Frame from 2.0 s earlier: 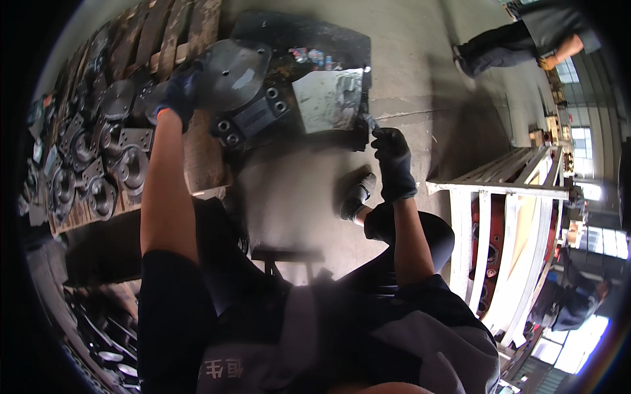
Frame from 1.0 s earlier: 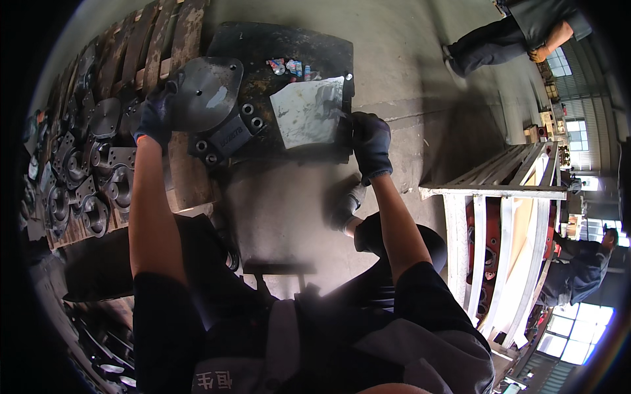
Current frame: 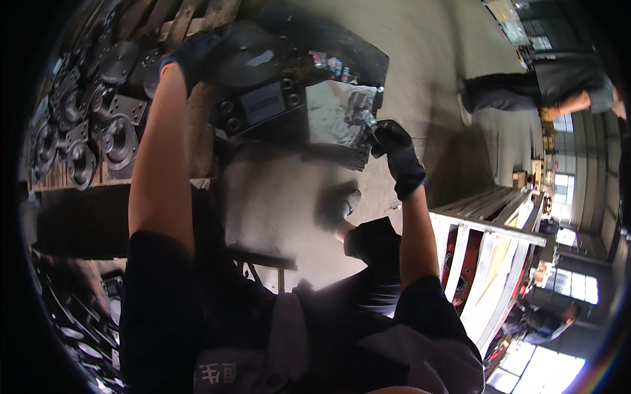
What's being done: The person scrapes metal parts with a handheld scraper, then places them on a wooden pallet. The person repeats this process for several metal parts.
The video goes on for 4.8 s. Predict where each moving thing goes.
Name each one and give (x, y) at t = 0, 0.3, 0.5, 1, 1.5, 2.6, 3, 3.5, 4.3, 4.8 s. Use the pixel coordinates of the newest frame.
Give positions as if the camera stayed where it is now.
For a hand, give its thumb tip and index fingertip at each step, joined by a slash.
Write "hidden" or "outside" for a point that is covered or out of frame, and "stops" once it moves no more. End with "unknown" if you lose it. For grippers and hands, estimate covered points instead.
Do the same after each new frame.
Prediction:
flat metal scraper: (369, 118) (317, 98) (284, 101) (275, 106) (270, 108) (273, 104) (275, 108) (272, 105) (296, 113) (286, 107)
left hand: (207, 53)/(223, 42) (216, 50)/(225, 41) (219, 51)/(228, 43) (214, 52)/(225, 42) (222, 54)/(227, 47) (212, 54)/(223, 44) (208, 59)/(221, 44) (208, 53)/(218, 40) (210, 49)/(221, 38) (204, 64)/(229, 29)
right hand: (378, 133)/(373, 129) (342, 119)/(332, 101) (322, 119)/(302, 98) (298, 127)/(287, 98) (285, 120)/(283, 101) (308, 114)/(302, 101) (296, 131)/(294, 103) (291, 101)/(293, 105) (310, 140)/(306, 117) (290, 128)/(293, 116)

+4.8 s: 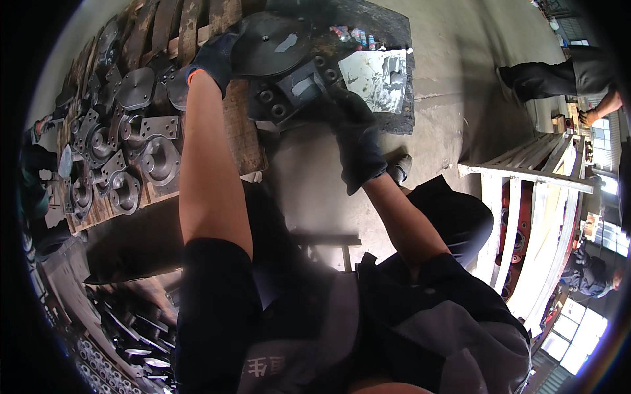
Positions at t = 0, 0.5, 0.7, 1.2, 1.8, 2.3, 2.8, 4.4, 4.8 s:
flat metal scraper: (321, 86) (319, 91) (311, 91) (321, 101) (325, 91) (318, 89) (308, 96) (395, 20) (387, 4)
metal bracket with oval plate: (279, 59) (278, 59) (277, 60) (277, 60) (277, 60) (277, 60) (275, 60) (258, 75) (130, 278)
left hand: (225, 66)/(239, 28) (223, 70)/(241, 26) (227, 62)/(241, 26) (231, 52)/(243, 25) (228, 45)/(238, 32) (227, 57)/(240, 28) (224, 49)/(239, 31) (253, 59)/(247, 57) (124, 276)/(129, 272)
right hand: (331, 105)/(331, 93) (323, 114)/(324, 105) (320, 116)/(321, 106) (330, 122)/(328, 103) (337, 111)/(337, 101) (326, 110)/(327, 98) (324, 114)/(322, 105) (403, 63)/(396, 46) (387, 37)/(384, 17)

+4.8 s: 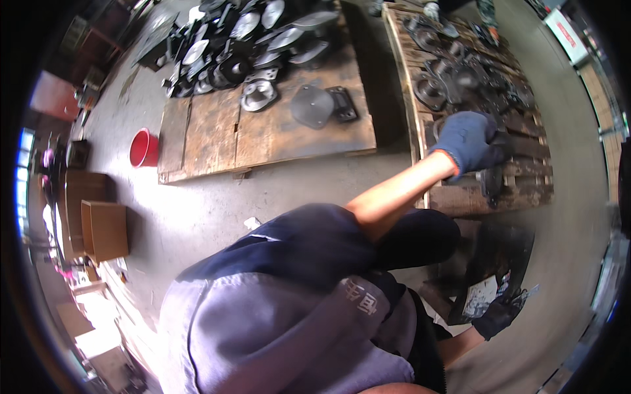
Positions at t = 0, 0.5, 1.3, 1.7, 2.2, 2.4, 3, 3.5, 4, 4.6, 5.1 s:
flat metal scraper: (529, 292) (527, 279) (519, 322) (528, 291) (529, 290) (524, 292) (531, 292) (537, 323) (459, 332) (483, 325) (535, 279)
metal bracket with oval plate: (488, 146) (263, 120) (275, 110) (257, 115) stops
left hand: (501, 154)/(484, 142) (283, 113)/(268, 119) (270, 91)/(266, 93) (281, 211)/(278, 213) (298, 204)/(295, 209) (290, 212)/(290, 213) (303, 194)/(298, 201) (433, 241)/(438, 238) (478, 209)/(480, 201) (482, 222)/(477, 219) (445, 195)/(446, 198)
right hand: (514, 294)/(522, 292) (510, 289)/(520, 287) (512, 327)/(517, 319) (517, 295)/(527, 287) (514, 293)/(521, 287) (515, 300)/(521, 292) (523, 299)/(526, 289) (526, 322)/(529, 317) (454, 329)/(454, 321) (477, 323)/(475, 321) (524, 284)/(524, 279)

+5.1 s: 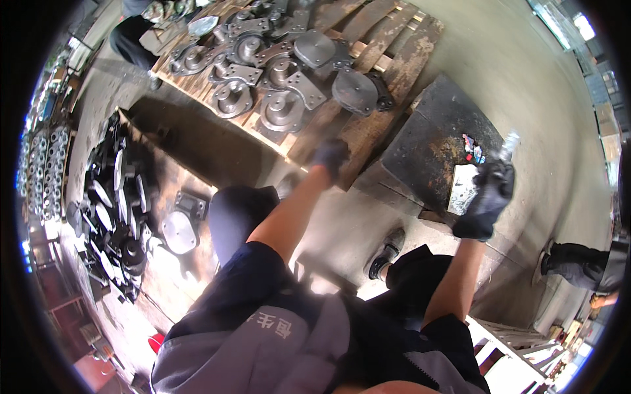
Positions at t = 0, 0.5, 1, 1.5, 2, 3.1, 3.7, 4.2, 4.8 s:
flat metal scraper: (509, 148) (485, 145) (496, 168) hidden hidden (487, 217) (481, 211) (489, 203) (479, 211)
metal bracket with oval plate: (359, 92) (355, 94) (317, 133) (424, 166) (402, 127) (388, 121) (376, 116) stops
left hand: (348, 148)/(351, 148) (349, 107)/(347, 98) (321, 127)/(314, 118) (410, 133)/(396, 125) (386, 97)/(374, 84) (360, 86)/(366, 80) (343, 81)/(353, 76) stops
right hand: (500, 166)/(495, 159) (481, 164)/(474, 163) (490, 193)/(487, 184) (526, 201)/(524, 196) (511, 221)/(507, 212) (485, 226)/(483, 227) (487, 224)/(485, 224) (493, 216)/(491, 215) (486, 224)/(484, 221)

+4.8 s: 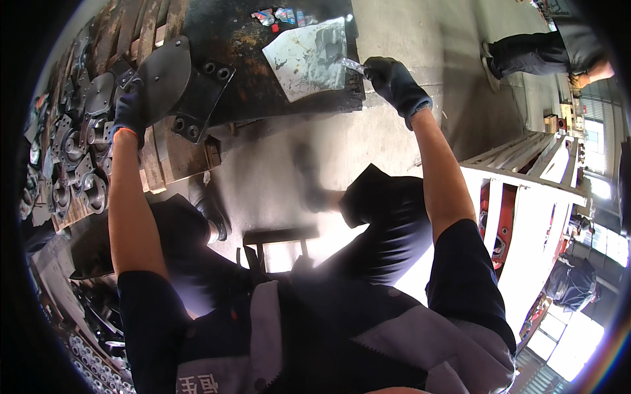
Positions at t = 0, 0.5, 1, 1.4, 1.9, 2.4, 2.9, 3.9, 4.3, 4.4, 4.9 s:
flat metal scraper: (353, 66) (356, 58) (350, 57) (344, 58) (343, 61) (225, 84) (204, 94) (221, 81) (204, 92) (207, 90) (223, 79)
metal bracket with oval plate: (177, 87) (181, 83) (182, 82) (182, 75) (196, 67) (209, 58) (214, 55) (218, 54) stops
left hand: (134, 92)/(137, 77) (136, 91)/(139, 78) (138, 85)/(137, 76) (137, 58)/(138, 58) (151, 66)/(153, 52) (149, 66)/(154, 52) (149, 71)/(153, 60) stops
right hand: (374, 73)/(370, 70) (372, 69)/(370, 66) (367, 68)/(364, 61) (366, 68)/(361, 58) (361, 77)/(353, 72) (265, 93)/(243, 75) (236, 101)/(214, 84) (253, 84)/(230, 73) (241, 100)/(212, 79) (244, 96)/(216, 75) (251, 80)/(233, 68)

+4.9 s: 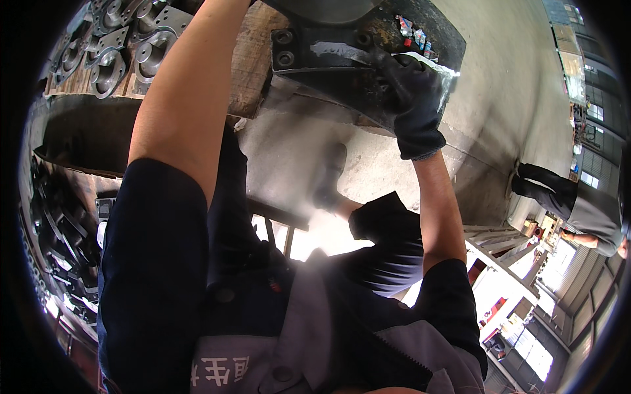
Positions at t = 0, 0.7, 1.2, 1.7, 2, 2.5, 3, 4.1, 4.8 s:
flat metal scraper: (356, 55) (340, 58) (354, 59) (344, 54) (359, 59) (365, 79) (440, 105) (439, 115) hidden
metal bracket with oval plate: (324, 19) (326, 19) (326, 18) (326, 18) (323, 18) (319, 18) (318, 10) (308, 9) (314, 10)
right hand: (379, 76)/(376, 56) (363, 84)/(362, 56) (369, 83)/(373, 66) (361, 84)/(363, 52) (382, 89)/(378, 59) (365, 99)/(362, 75) (437, 130)/(436, 119) (437, 126)/(437, 125) (434, 123)/(434, 118)

